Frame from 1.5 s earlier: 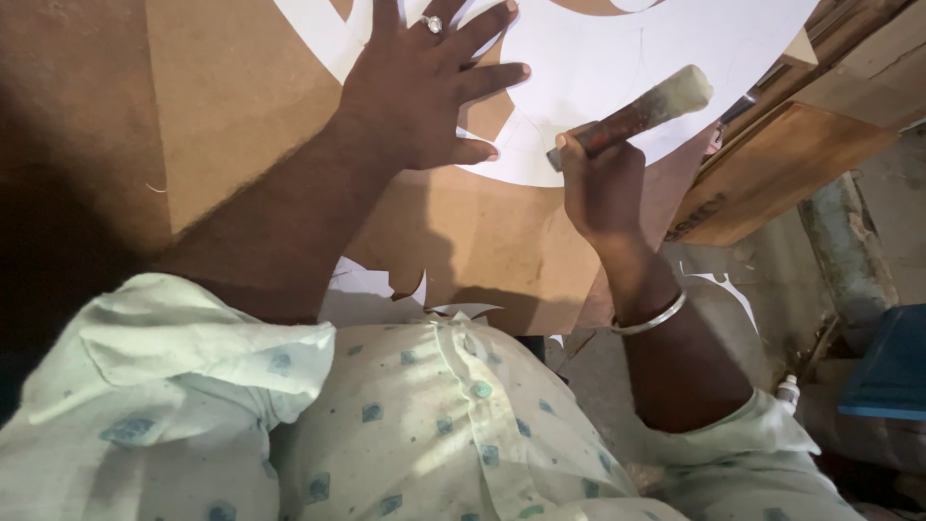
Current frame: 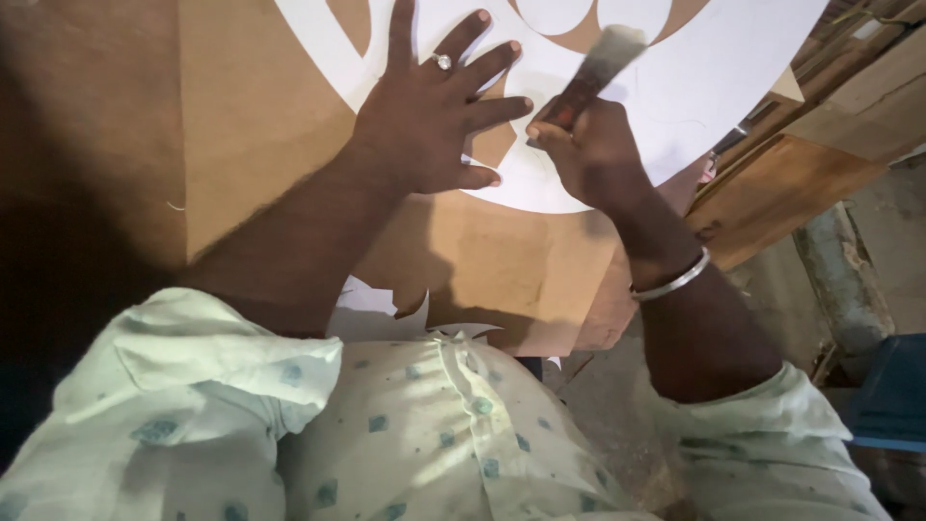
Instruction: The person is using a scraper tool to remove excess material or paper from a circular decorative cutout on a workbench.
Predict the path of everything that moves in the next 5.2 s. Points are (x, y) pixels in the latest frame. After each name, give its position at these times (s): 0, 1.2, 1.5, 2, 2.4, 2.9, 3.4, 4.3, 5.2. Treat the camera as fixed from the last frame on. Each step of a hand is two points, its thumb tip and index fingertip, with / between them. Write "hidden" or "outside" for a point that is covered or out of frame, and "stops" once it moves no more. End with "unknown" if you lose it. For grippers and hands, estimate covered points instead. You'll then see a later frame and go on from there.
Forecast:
white circular floral paper cutout: (579, 58) (581, 47) (579, 41) outside outside (724, 23) (691, 115) (643, 165) (640, 167)
flat metal scraper blade with red mark: (587, 84) (599, 101) (605, 111) (664, 145) (559, 207) (524, 220) (567, 248) (556, 149) (548, 133)
left hand: (490, 185)/(524, 105) (490, 186)/(518, 104) (489, 187)/(515, 106) (484, 196)/(516, 108) (464, 202)/(513, 115) (455, 69)/outside (451, 151)/(465, 25) (450, 210)/(473, 85) (446, 210)/(467, 88)
right hand: (534, 131)/(539, 127) (547, 146)/(552, 156) (548, 156)/(551, 162) (600, 142)/(595, 128) (562, 180)/(574, 137) (527, 191)/(542, 150) (529, 200)/(532, 163) (496, 145)/(489, 147) (491, 141)/(484, 146)

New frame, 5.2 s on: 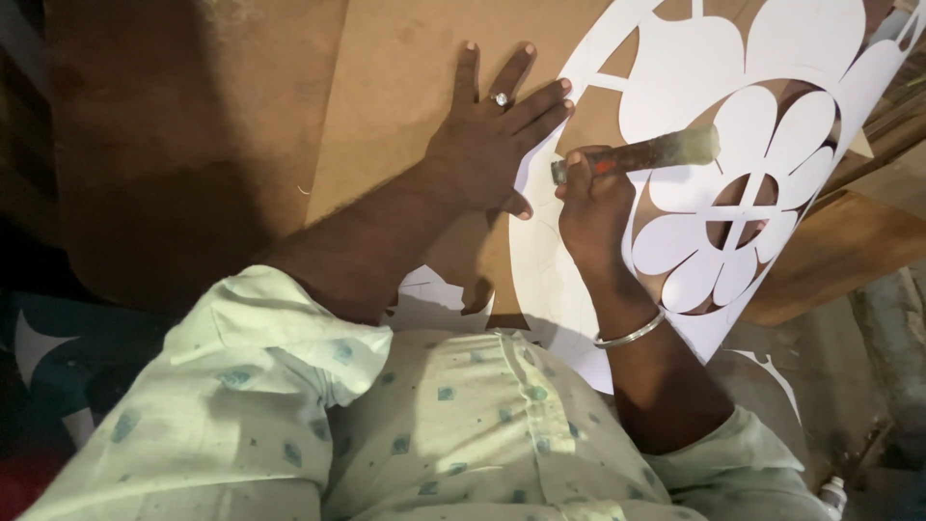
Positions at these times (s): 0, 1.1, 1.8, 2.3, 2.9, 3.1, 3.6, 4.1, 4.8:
white circular floral paper cutout: (731, 203) (716, 201) (716, 202) (728, 202) (748, 196) (749, 199) (753, 200) (755, 201) (759, 209)
flat metal scraper blade with red mark: (637, 156) (617, 164) (604, 179) (602, 186) (650, 235) (651, 238) (642, 239) (639, 236) (626, 235)
left hand: (520, 217)/(565, 102) (515, 217)/(556, 104) (516, 217)/(554, 105) (514, 218)/(555, 104) (544, 202)/(547, 131) (544, 184)/(515, 116) (549, 144)/(529, 129) (545, 173)/(535, 138) (546, 181)/(553, 164)
right hand: (578, 156)/(568, 160) (559, 171)/(551, 181) (549, 191)/(544, 200) (548, 198)/(546, 203) (596, 209)/(596, 202) (599, 209)/(597, 202) (594, 213)/(591, 205) (594, 210)/(589, 199) (582, 208)/(577, 198)

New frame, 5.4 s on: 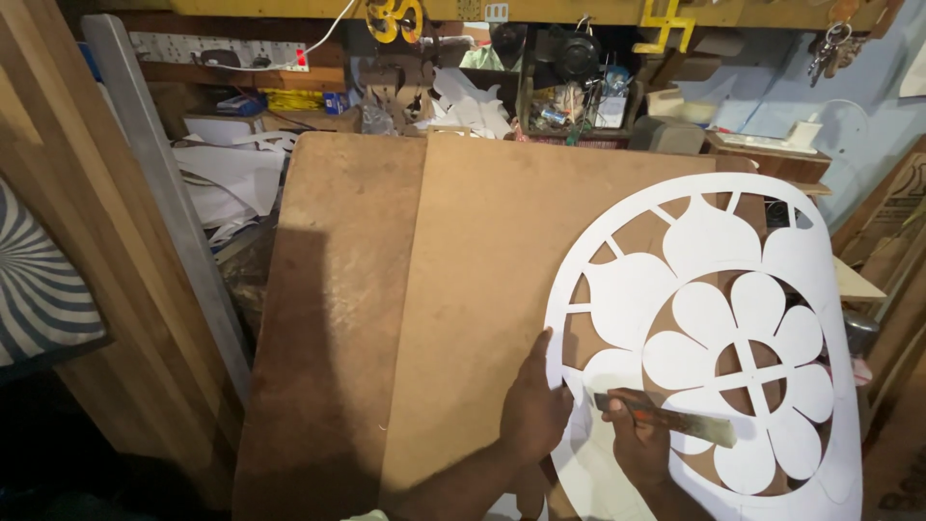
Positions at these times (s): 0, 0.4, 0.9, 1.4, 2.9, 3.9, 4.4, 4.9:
white circular floral paper cutout: (741, 369) (739, 370) (740, 374) (741, 382) (730, 368) (734, 386) (728, 380) (691, 295)
flat metal scraper blade with red mark: (664, 417) (663, 418) (664, 422) (663, 428) (672, 427) (791, 492) hidden hidden
left hand: (566, 391)/(543, 331) (565, 399)/(574, 382) (564, 392)/(568, 383) (567, 384)/(572, 373) (536, 484)/(553, 451) (549, 462)/(554, 390) (544, 455)/(546, 384) (535, 442)/(525, 383)
right hand: (614, 402)/(610, 394) (613, 404)/(609, 395) (613, 406)/(610, 397) (611, 412)/(609, 403) (619, 409)/(617, 403) (728, 488)/(713, 467) unknown

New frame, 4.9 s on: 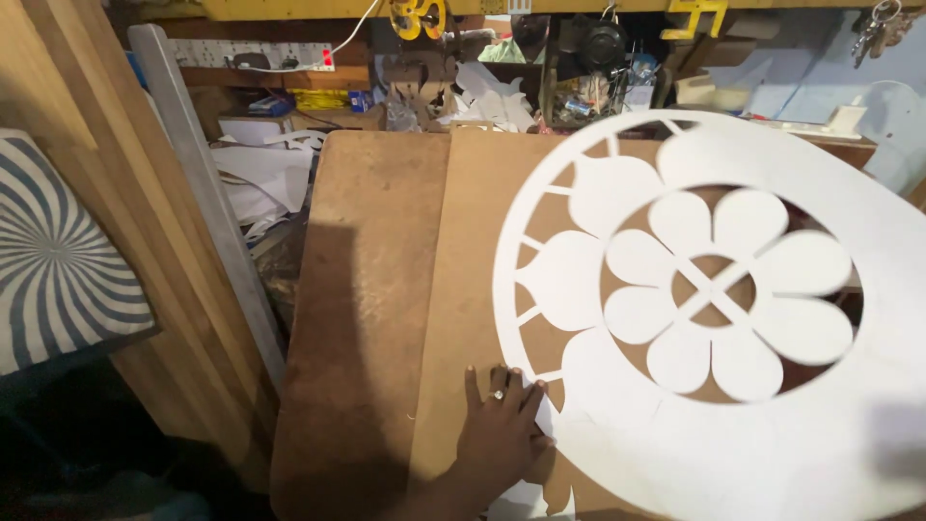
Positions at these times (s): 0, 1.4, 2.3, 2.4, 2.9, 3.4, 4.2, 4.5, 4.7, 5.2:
white circular floral paper cutout: (712, 292) (676, 318) (677, 315) (675, 314) (610, 317) (597, 343) (597, 346) (600, 347) (594, 337) (588, 327)
flat metal scraper blade with red mark: hidden (650, 386) (681, 412) (679, 423) (710, 407) (694, 419) (680, 398) (674, 396) (671, 393) (717, 432)
left hand: (550, 442)/(539, 381) (580, 440)/(573, 400) (581, 445)/(574, 403) (581, 446)/(574, 404) (601, 489)/(590, 439) (595, 486)/(606, 444) (596, 486)/(607, 444) (596, 486)/(607, 445) (595, 486)/(605, 445) (595, 485)/(599, 434)
right hand: (863, 492)/(843, 482) (605, 386)/(603, 393) (621, 400)/(622, 398) (623, 400)/(623, 395) (653, 366)/(651, 365) (637, 407)/(635, 409) (628, 398)/(627, 405) (626, 399)/(624, 409) (622, 400)/(621, 411) (656, 419)/(653, 411)

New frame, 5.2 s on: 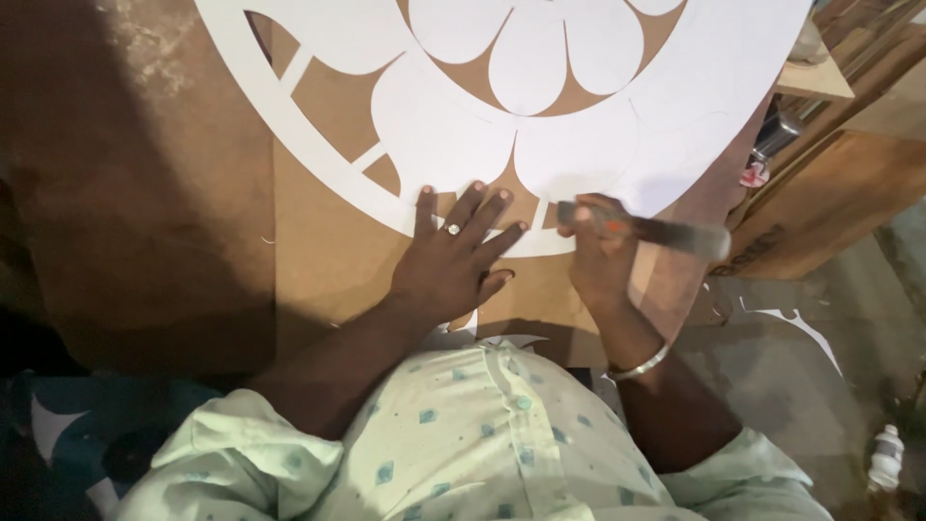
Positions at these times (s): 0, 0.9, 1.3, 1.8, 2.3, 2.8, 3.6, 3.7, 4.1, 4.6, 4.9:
white circular floral paper cutout: (535, 87) (536, 62) (520, 64) (456, 113) (434, 158) (428, 162) (428, 158) stops
flat metal scraper blade with red mark: (644, 229) (589, 282) (625, 282) (701, 234) (705, 211) (700, 190) (703, 176) (700, 176) (698, 178) (693, 180) (688, 182)
left hand: (506, 280)/(521, 228) (466, 192)/(465, 139) (523, 240)/(536, 180) (540, 251)/(545, 195) (559, 209)/(571, 166) (559, 207)/(573, 165) (561, 208)/(574, 163) stops
right hand: (583, 212)/(580, 202) (577, 233)/(579, 205) (604, 235)/(606, 200) (655, 197)/(639, 174) (639, 181)/(635, 177) (631, 171)/(621, 170) (630, 165)/(619, 168) (629, 167)/(616, 169) (626, 171)/(613, 171) (619, 173)/(608, 173) (614, 174)/(600, 177)

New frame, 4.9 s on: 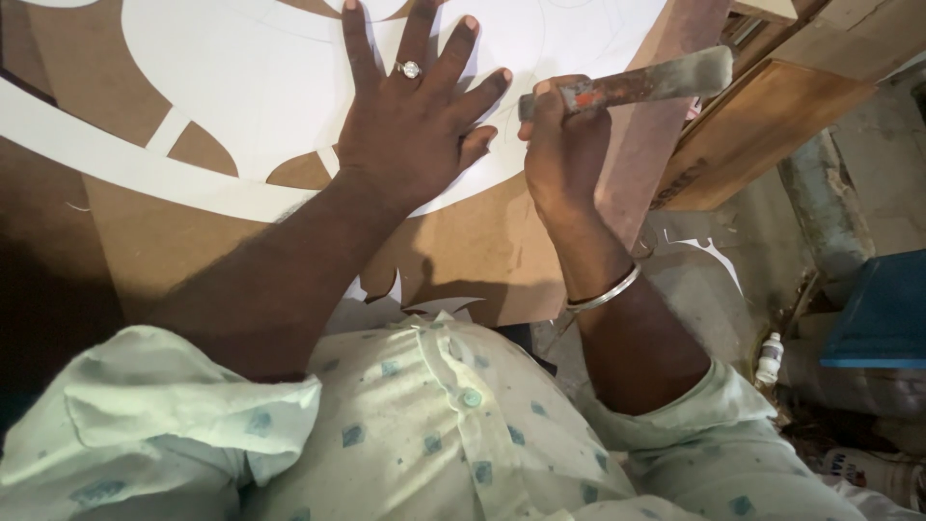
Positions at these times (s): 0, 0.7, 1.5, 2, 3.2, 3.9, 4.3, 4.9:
white circular floral paper cutout: (318, 80) (320, 74) (317, 72) (317, 72) (318, 66) (331, 16) stops
flat metal scraper blade with red mark: (627, 88) (623, 90) (610, 93) (605, 96) (587, 114) (629, 101) (625, 98) (621, 88)
right hand: (546, 88)/(532, 97) (543, 95)/(530, 102) (529, 105)/(522, 109) (526, 108)/(520, 116) (511, 131)/(515, 137) (554, 90)/(544, 94) (549, 87)/(540, 95) (544, 90)/(535, 96)

